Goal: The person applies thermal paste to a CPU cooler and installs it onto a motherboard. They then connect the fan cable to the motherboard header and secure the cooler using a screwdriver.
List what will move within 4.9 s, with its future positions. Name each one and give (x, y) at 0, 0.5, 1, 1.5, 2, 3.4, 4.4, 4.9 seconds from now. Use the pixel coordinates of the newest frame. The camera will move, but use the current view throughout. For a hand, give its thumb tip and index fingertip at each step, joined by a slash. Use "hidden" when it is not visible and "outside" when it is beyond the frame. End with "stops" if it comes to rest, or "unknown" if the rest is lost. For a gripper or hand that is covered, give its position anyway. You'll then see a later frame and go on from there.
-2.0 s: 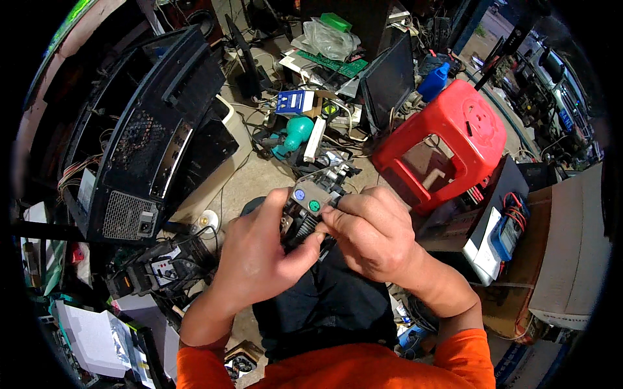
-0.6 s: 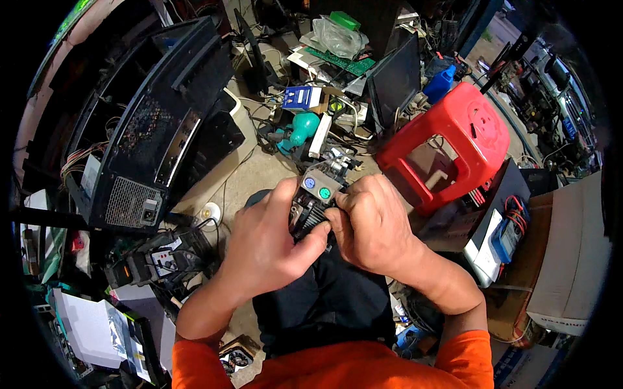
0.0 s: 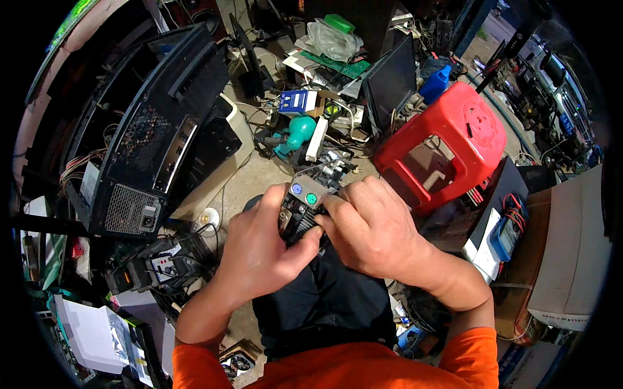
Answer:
black motherboard: (302, 202) (300, 200) (293, 202) (295, 196) (271, 196) (266, 182) (280, 194) (285, 194)
CPU cooler with fan and cable: (309, 224) (307, 219) (309, 219) (305, 222) (300, 206) (330, 197) (293, 223) (291, 224)
left hand: (316, 233)/(294, 190) (313, 230)/(289, 187) (310, 231)/(289, 189) (309, 231)/(291, 195) (276, 206)/(267, 165) (238, 243)/(224, 182) (245, 239)/(246, 171) (272, 243)/(241, 162)
right hand: (332, 224)/(335, 207) (328, 212)/(332, 202) (322, 216)/(331, 202) (322, 216)/(333, 213) (333, 168)/(328, 164) (338, 196)/(330, 190) (308, 217)/(321, 205) (307, 223)/(319, 217)

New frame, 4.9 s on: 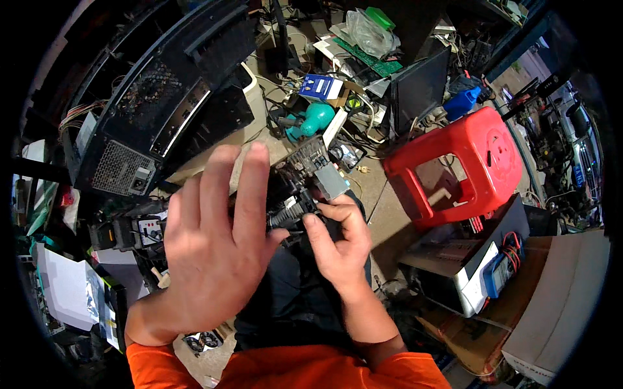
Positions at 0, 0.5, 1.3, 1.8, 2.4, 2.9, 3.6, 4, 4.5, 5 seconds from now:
black motherboard: (292, 185) (295, 178) (287, 171) (260, 172) (276, 182) (280, 185) (289, 188) (262, 155) (267, 187) (292, 247)
CPU cooler with fan and cable: (292, 219) (299, 219) (299, 215) (296, 209) (305, 208) (298, 209) (303, 211) (300, 198) (301, 238) (311, 271)
left hand: (267, 235)/(251, 143) (277, 221)/(257, 130) (277, 205)/(255, 120) (263, 246)/(239, 192) (282, 237)/(272, 205) (281, 242)/(273, 207) (287, 239)/(275, 200) (265, 212)/(254, 186) (250, 237)/(243, 204) (279, 285)/(273, 243)
right hand: (308, 219)/(321, 215) (313, 217)/(321, 163) (304, 208)/(311, 160) (317, 197)/(321, 145) (300, 236)/(318, 230) (300, 226)/(313, 226) (322, 205)/(330, 195) (320, 250)/(328, 241) (312, 286)/(323, 284) (331, 265)/(343, 244)

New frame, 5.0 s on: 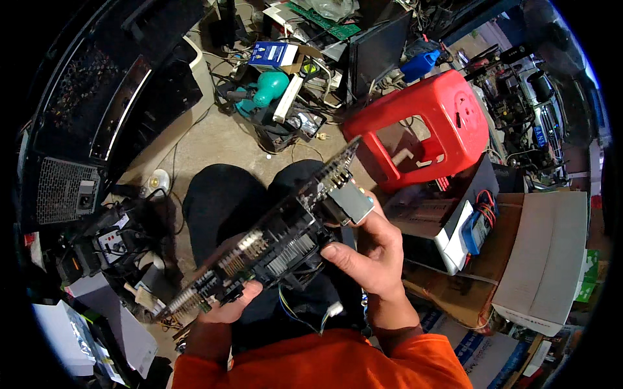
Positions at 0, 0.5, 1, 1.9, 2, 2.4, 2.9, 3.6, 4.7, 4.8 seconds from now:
black motherboard: (271, 238) (275, 240) (280, 250) (196, 207) (192, 212) (207, 231) (201, 228) (203, 237) (202, 244) (203, 242)
CPU cooler with fan and cable: (297, 261) (298, 262) (303, 269) (249, 220) (235, 230) (248, 220) (240, 223) (241, 236) (242, 244) (242, 243)
left hand: (265, 283)/(246, 235) (257, 325)/(269, 224) (253, 312)/(281, 225) (170, 253)/(117, 138) (201, 250)/(173, 138) (215, 225)/(199, 159) (211, 216)/(202, 163) (206, 213)/(209, 177) (209, 217)/(219, 181) (203, 215)/(215, 178)
right hand: (320, 252)/(329, 226) (322, 253)/(321, 230) (322, 252)/(320, 235) (248, 198)/(242, 178) (241, 203)/(236, 180) (240, 192)/(240, 180) (241, 204)/(233, 185) (235, 215)/(234, 205) (228, 220)/(227, 206) (231, 217)/(229, 201)

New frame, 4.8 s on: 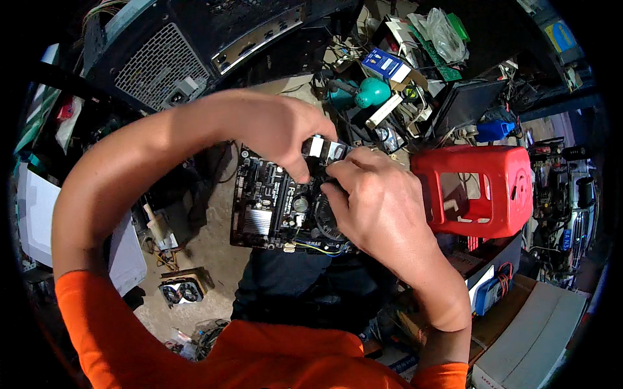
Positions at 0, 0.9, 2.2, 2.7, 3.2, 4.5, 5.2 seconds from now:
black motherboard: (287, 199) (327, 200) (356, 214) (356, 215) (354, 216) (345, 209) (345, 211)
CPU cooler with fan and cable: (328, 216) (355, 232) (382, 245) (383, 243) (380, 239) (372, 234) (374, 239)
left hand: (299, 175)/(322, 148) (312, 233)/(328, 186) (344, 260)/(360, 201) (335, 262)/(358, 205) (333, 256)/(363, 203) (327, 244)/(357, 185) (337, 257)/(353, 194)
right hand: (334, 189)/(340, 174) (370, 230)/(386, 213) (386, 236)/(408, 216) (388, 242)/(397, 172) (385, 237)/(394, 178) (383, 222)/(390, 172) (389, 240)/(400, 173)

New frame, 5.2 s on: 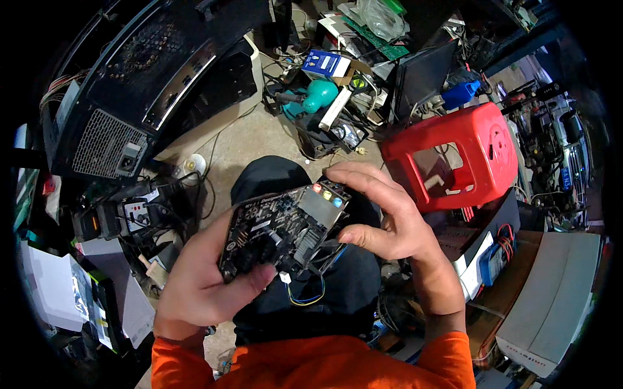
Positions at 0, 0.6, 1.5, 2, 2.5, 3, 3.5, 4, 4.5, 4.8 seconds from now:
black motherboard: (277, 229) (278, 227) (292, 233) (292, 235) (348, 260) (365, 243) (378, 238) (376, 238) stops
left hand: (273, 275)/(276, 212) (277, 279)/(283, 221) (292, 281)/(290, 216) (292, 285)/(290, 216) (354, 338)/(375, 312) (388, 320)/(410, 303) (403, 319)/(426, 298) (420, 319)/(434, 285) (418, 308)/(432, 273) (419, 312)/(433, 272)
right hand: (339, 245)/(334, 175) (331, 237)/(330, 173) (328, 241)/(346, 220) (329, 240)/(345, 226) (361, 268)/(369, 257) (412, 266)/(393, 247) (413, 256)/(398, 240) (402, 269)/(389, 255) (399, 283)/(390, 270) (407, 269)/(400, 259)

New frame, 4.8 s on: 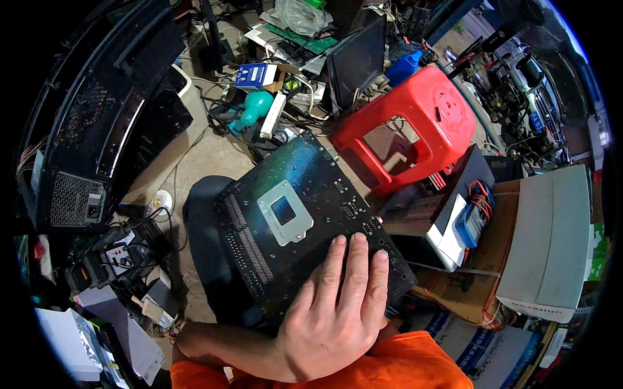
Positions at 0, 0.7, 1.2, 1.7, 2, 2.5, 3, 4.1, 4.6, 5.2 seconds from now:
black motherboard: (307, 226) (222, 246) (212, 247) (214, 242) (232, 240) (290, 248) (290, 250) (233, 183) (210, 202) (222, 250)
CPU cooler with fan and cable: hidden (250, 232) (240, 246) (238, 262) (244, 267) (285, 270) (284, 268) (233, 223) (213, 242) (225, 271)
left hand: (374, 297)/(374, 252) (162, 242)/(211, 195) (207, 251)/(218, 202) (223, 255)/(221, 216) (222, 255)/(236, 207) (304, 288)/(274, 233) (303, 281)/(274, 245) (192, 223)/(159, 188) (166, 246)/(147, 194) (250, 305)/(204, 231)
right hand: (353, 254)/(345, 246) (254, 268)/(251, 267) (267, 231)/(268, 211) (241, 247)/(241, 223) (260, 266)/(247, 200) (304, 276)/(296, 229) (302, 273)/(300, 228) (293, 240)/(298, 175) (251, 221)/(256, 187) (231, 284)/(225, 221)

